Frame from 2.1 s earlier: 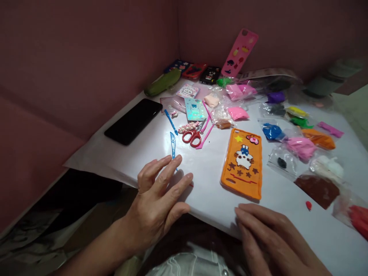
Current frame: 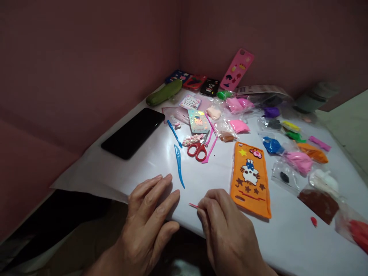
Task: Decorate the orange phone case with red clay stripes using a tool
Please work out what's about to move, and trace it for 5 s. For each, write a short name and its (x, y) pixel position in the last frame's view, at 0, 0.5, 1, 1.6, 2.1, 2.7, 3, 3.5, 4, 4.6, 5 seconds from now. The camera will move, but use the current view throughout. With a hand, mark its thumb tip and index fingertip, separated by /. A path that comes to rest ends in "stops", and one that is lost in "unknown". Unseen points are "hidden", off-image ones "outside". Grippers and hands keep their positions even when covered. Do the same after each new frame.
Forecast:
thin red clay strip: (194, 205) (198, 204) (209, 209) (267, 197) (257, 192) (249, 192) (246, 194) (247, 195) (247, 194) stops
left hand: (169, 218)/(179, 194) (176, 219)/(184, 195) (184, 218)/(191, 195) (210, 175)/(212, 150) unknown
right hand: (204, 205)/(197, 214) (209, 209)/(203, 215) (223, 216)/(215, 220) (282, 201)/(273, 205) (269, 191)/(262, 197) (264, 195)/(255, 199) (259, 196)/(252, 201) (261, 198)/(255, 201) (256, 197)/(252, 200) (262, 193)/(258, 197) (258, 193)/(257, 201)

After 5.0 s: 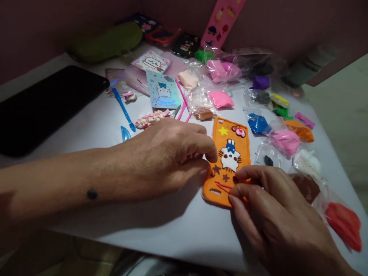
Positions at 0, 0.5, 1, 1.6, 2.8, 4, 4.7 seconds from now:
left hand: (200, 160)/(209, 169) (204, 172)/(204, 185) (203, 172)/(200, 186) (214, 178)/(220, 184) (225, 178)/(215, 191) (207, 182)/(214, 189) (209, 178)/(207, 196)
right hand: (237, 191)/(235, 199) (240, 186)/(237, 193) (246, 185)/(237, 190) (230, 176)/(223, 175) (237, 183)/(231, 193) (235, 193)/(230, 202) (234, 197)/(226, 208)

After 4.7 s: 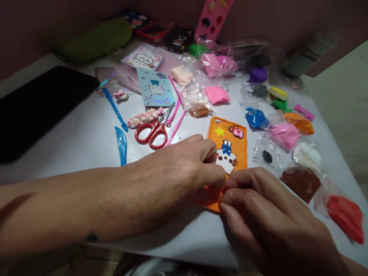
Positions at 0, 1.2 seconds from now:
left hand: (205, 177)/(204, 196) (204, 169)/(207, 177)
right hand: (232, 195)/(224, 206) (251, 179)/(245, 168)

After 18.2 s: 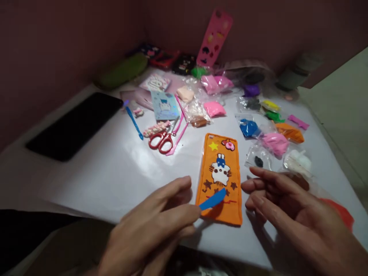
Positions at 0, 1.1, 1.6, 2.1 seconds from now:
orange phone case with cat design: (220, 176) (221, 166) (227, 163) (229, 164)
blue plastic clay knife: hidden (212, 202) (225, 208) (204, 239)
right hand: (251, 194)/(248, 177) (228, 154)/(221, 156) (245, 155)/(223, 155) (241, 155)/(226, 158)

